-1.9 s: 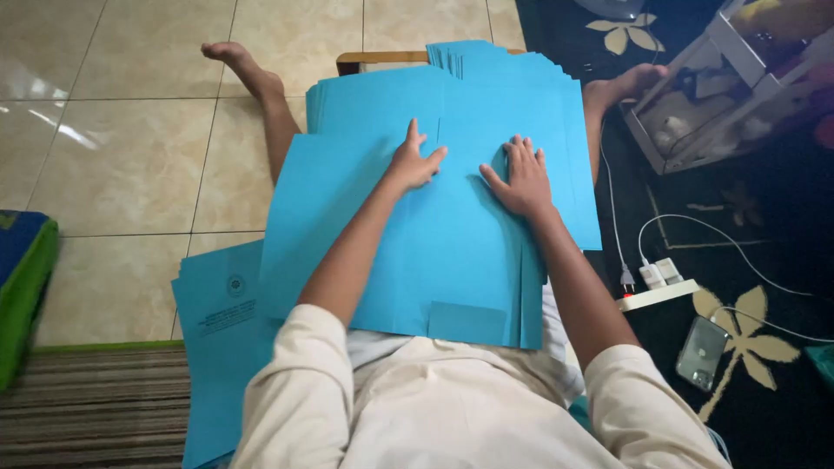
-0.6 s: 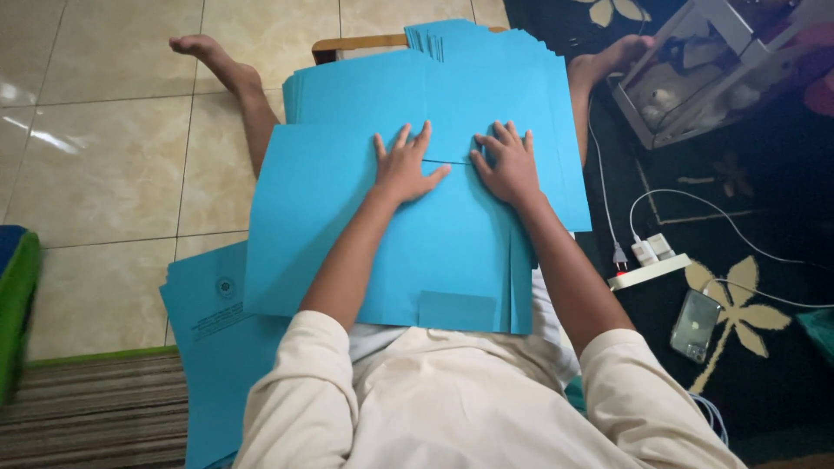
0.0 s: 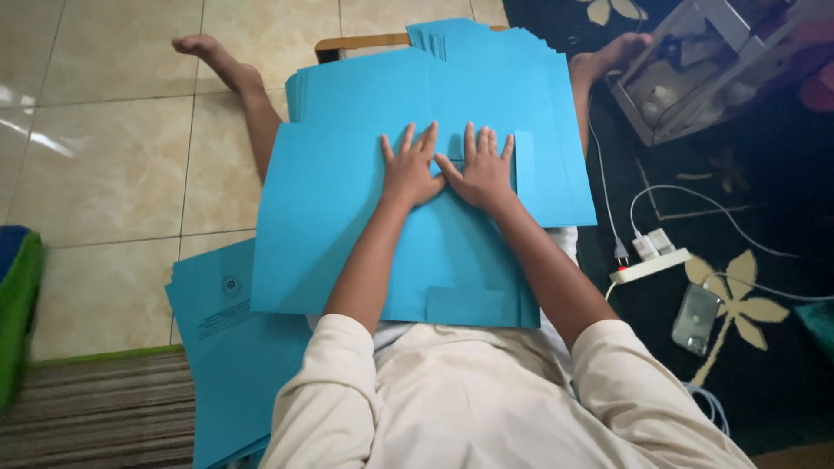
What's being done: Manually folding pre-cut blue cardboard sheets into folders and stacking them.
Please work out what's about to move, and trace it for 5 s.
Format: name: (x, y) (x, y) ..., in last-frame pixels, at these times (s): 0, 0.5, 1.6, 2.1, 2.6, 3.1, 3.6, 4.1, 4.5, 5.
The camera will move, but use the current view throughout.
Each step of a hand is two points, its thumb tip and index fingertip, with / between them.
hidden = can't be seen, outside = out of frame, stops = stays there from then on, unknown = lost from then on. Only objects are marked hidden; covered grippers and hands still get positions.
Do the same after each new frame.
blue cardboard folder: (397, 224) (395, 225) (419, 191) (463, 187) (461, 176) stops
left hand: (442, 173)/(434, 124) (448, 180)/(430, 134) (363, 271)/(313, 219) (453, 289)/(459, 242) (465, 255)/(455, 219) (447, 179)/(420, 144) (445, 188)/(422, 152) (447, 184)/(419, 148) (450, 149)/(407, 113) (451, 194)/(414, 148)
right hand: (435, 160)/(469, 127) (484, 179)/(510, 146) (469, 147)/(493, 116) (533, 111)/(529, 95) (465, 161)/(487, 125) (464, 161)/(488, 125) (378, 130)/(372, 110) (457, 125)/(479, 100) (461, 155)/(484, 124) (461, 152)/(484, 123)

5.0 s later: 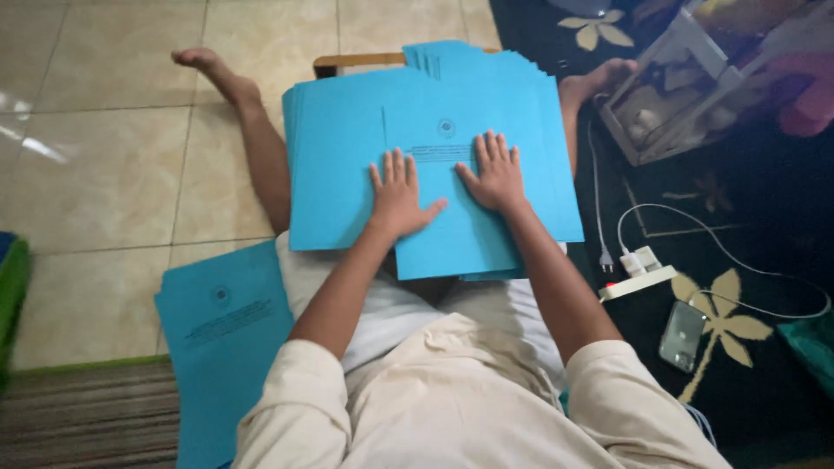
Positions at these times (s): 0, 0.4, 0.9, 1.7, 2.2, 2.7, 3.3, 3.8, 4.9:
blue cardboard folder: (453, 189) (455, 191) (453, 186) (452, 184) (454, 183) (460, 180) (454, 187) (441, 188) (225, 339)
blue cardboard folder: (345, 163) (345, 163) (345, 163) (345, 163) (345, 163) (345, 163) (345, 163) (345, 163) (430, 161)
left hand: (445, 206)/(409, 161) (470, 296)/(459, 237) (432, 207)/(407, 169) (433, 202)/(405, 165) (468, 247)/(441, 212) (449, 138)/(415, 109) (432, 150)/(397, 112) (413, 236)/(384, 193) (191, 379)/(159, 370)
right hand: (455, 165)/(478, 138) (455, 164)/(477, 136) (442, 159)/(463, 132) (475, 227)/(491, 193) (475, 229)/(492, 194) (472, 236)/(493, 192) (480, 242)/(492, 196) (460, 248)/(475, 203) (496, 288)/(499, 234)

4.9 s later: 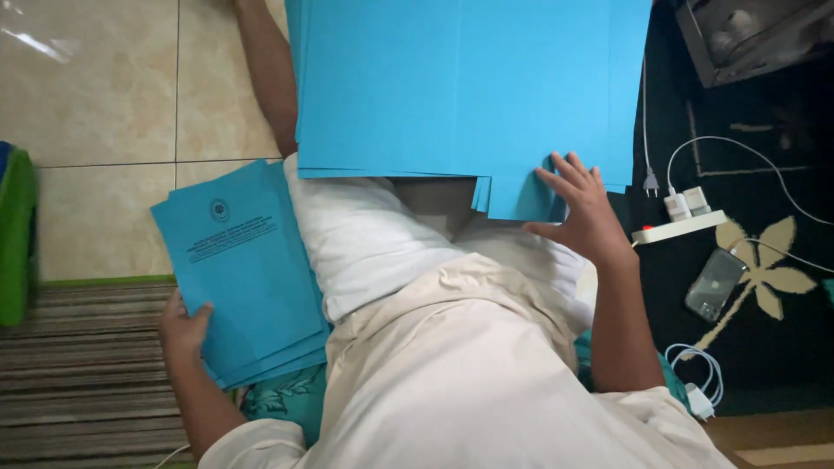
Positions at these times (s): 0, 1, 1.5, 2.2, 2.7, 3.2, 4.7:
blue cardboard folder: (463, 78) (464, 50) (460, 50) (468, 58) (459, 55) (438, 101) (420, 96)
left hand: (208, 301)/(177, 290) (412, 220)/(406, 175) (569, 138)/(556, 81) (505, 202)/(493, 154) (504, 192)/(492, 142) (473, 217)/(471, 171) (464, 200)/(470, 156)
right hand: (524, 233)/(534, 172) (528, 137)/(546, 104) (530, 148)/(531, 134) (448, 145)/(450, 94) (567, 133)/(616, 119) (542, 155)/(582, 132) (495, 13)/outside

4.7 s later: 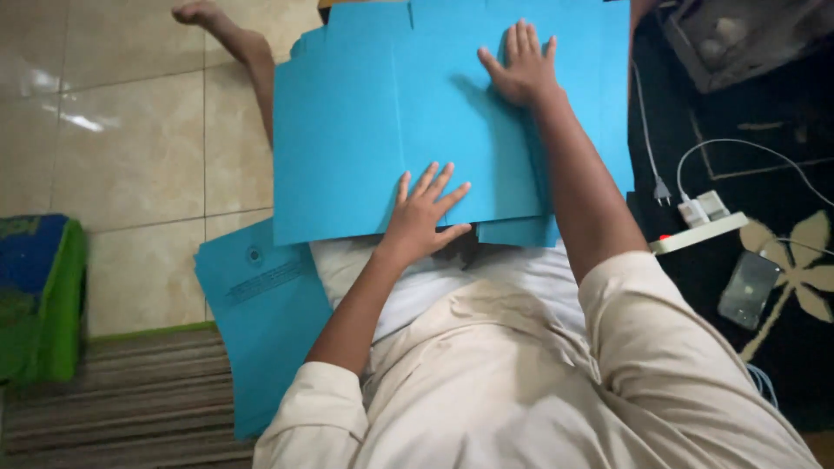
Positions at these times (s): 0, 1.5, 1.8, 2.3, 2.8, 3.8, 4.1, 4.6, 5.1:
blue cardboard folder: (417, 134) (414, 134) (412, 131) (415, 181) (429, 211) (423, 214) (425, 215) (419, 210) (421, 210)
left hand: (468, 226)/(469, 185) (529, 80)/(528, 61) (459, 125)/(454, 89) (467, 183)/(465, 146) (464, 90)/(424, 46) (489, 132)/(473, 105) (469, 151)/(445, 112) (463, 162)/(447, 113) (458, 162)/(447, 112)
right hand: (480, 53)/(512, 27) (517, 192)/(531, 149) (495, 82)/(521, 52) (523, 68)/(528, 49) (505, 92)/(522, 56) (505, 107)/(501, 91) (506, 109)/(498, 90) (444, 123)/(467, 89) (444, 139)/(464, 104)

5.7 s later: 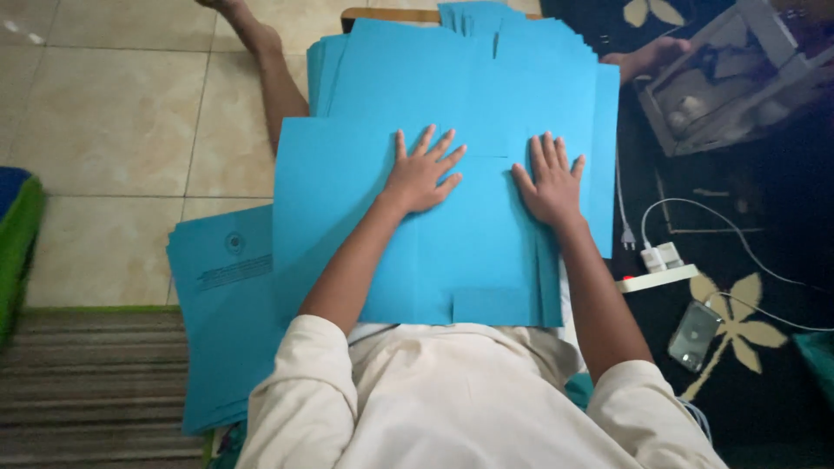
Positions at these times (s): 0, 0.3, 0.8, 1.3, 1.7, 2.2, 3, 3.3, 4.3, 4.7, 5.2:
blue cardboard folder: (417, 221) (421, 220) (417, 204) (480, 164) (482, 166) (478, 170) stops
left hand: (459, 177)/(466, 150) (377, 210)/(360, 172) (223, 264)/(246, 223) (470, 269)/(485, 209) (483, 248)/(486, 207) (463, 139)/(440, 101) (451, 208)/(439, 156) (444, 262)/(438, 206) (445, 178)/(426, 139) stops
right hand: (514, 168)/(532, 139) (515, 166)/(535, 138) (509, 150)/(531, 126) (541, 112)/(549, 91) (496, 133)/(522, 104) (489, 144)/(519, 109) (485, 144)/(516, 108) (485, 145)/(516, 109) (453, 145)/(473, 112) (413, 93)/(427, 66) (487, 138)/(513, 106)

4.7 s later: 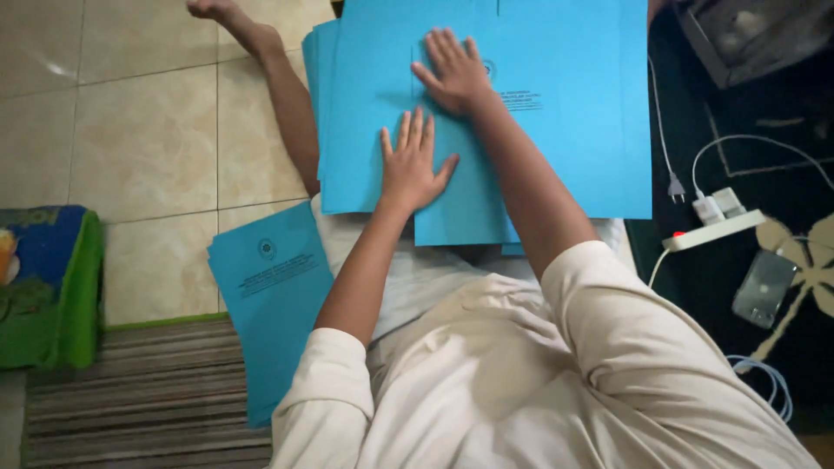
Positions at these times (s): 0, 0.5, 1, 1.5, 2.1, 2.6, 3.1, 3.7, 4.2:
blue cardboard folder: (482, 141) (487, 143) (484, 137) (463, 152) (319, 232) (282, 298) (280, 301) (274, 306) (274, 306)
blue cardboard folder sheet: (378, 91) (378, 91) (378, 91) (570, 110) (482, 109) (476, 110) (464, 102) (457, 79) (455, 83)
left hand: (457, 156)/(430, 116) (455, 154)/(429, 114) (455, 153)/(428, 112) (429, 164)/(397, 121) (299, 265)/(266, 259) (270, 325)/(237, 325) (271, 327)/(234, 322) (458, 247)/(458, 202) (525, 214)/(505, 157)
right hand: (414, 69)/(426, 35) (498, 104)/(524, 64) (503, 229)/(516, 186) (584, 179)/(607, 147) (579, 182)/(607, 143) (545, 246)/(552, 186) (533, 247)/(520, 189) (510, 143)/(520, 116) (508, 141)/(526, 116)

